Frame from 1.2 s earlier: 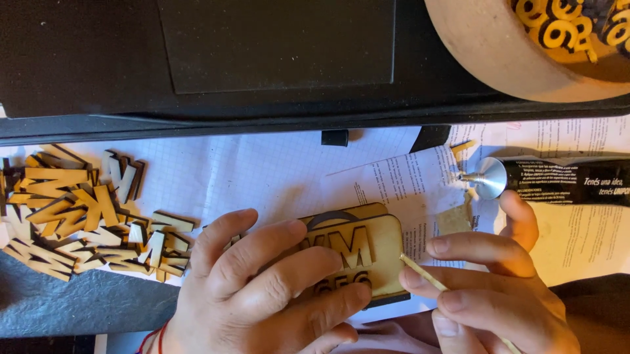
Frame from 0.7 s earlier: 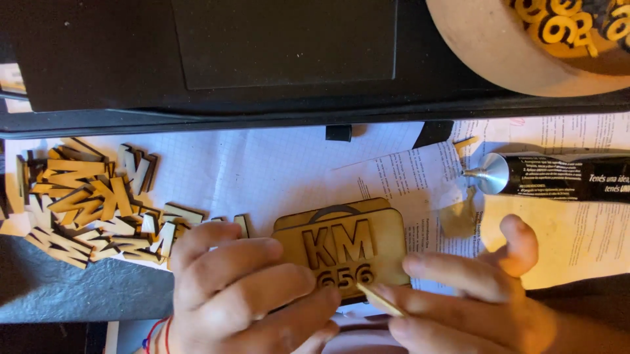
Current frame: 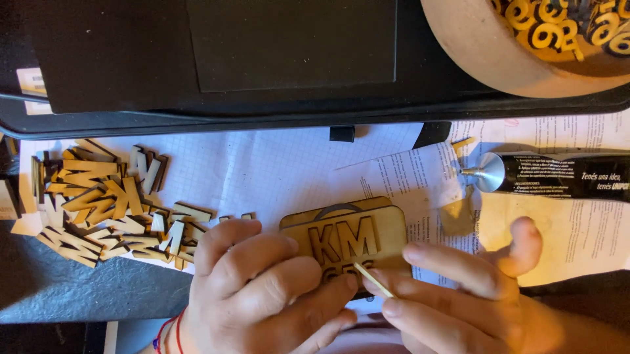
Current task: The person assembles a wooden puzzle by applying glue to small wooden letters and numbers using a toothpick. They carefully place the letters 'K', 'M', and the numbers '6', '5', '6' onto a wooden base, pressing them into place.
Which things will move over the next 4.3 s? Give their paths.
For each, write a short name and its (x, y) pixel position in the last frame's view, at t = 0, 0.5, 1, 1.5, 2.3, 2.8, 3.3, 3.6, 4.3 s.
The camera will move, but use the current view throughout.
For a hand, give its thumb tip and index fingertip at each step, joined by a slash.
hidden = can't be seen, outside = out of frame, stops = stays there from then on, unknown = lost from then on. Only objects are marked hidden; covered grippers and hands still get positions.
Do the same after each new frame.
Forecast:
wooden holder marked KM 656: (345, 250) (346, 265) (349, 273) (350, 328) outside outside outside outside outside
wooden toothpick: (386, 292) (432, 327) (486, 257) hidden hidden hidden hidden hidden hidden
round wooden disc with dark edge: (339, 211) (339, 220) hidden hidden outside outside outside outside outside
left hand: (350, 317)/(354, 286) (333, 335)/(318, 262) (347, 330)/(290, 213) outside/(275, 303) outside outside outside outside unknown
right hand: (420, 294)/(396, 296) (439, 335)/(427, 326) (474, 302)/(477, 271) outside/(474, 296) outside outside outside/(377, 347) outside outside

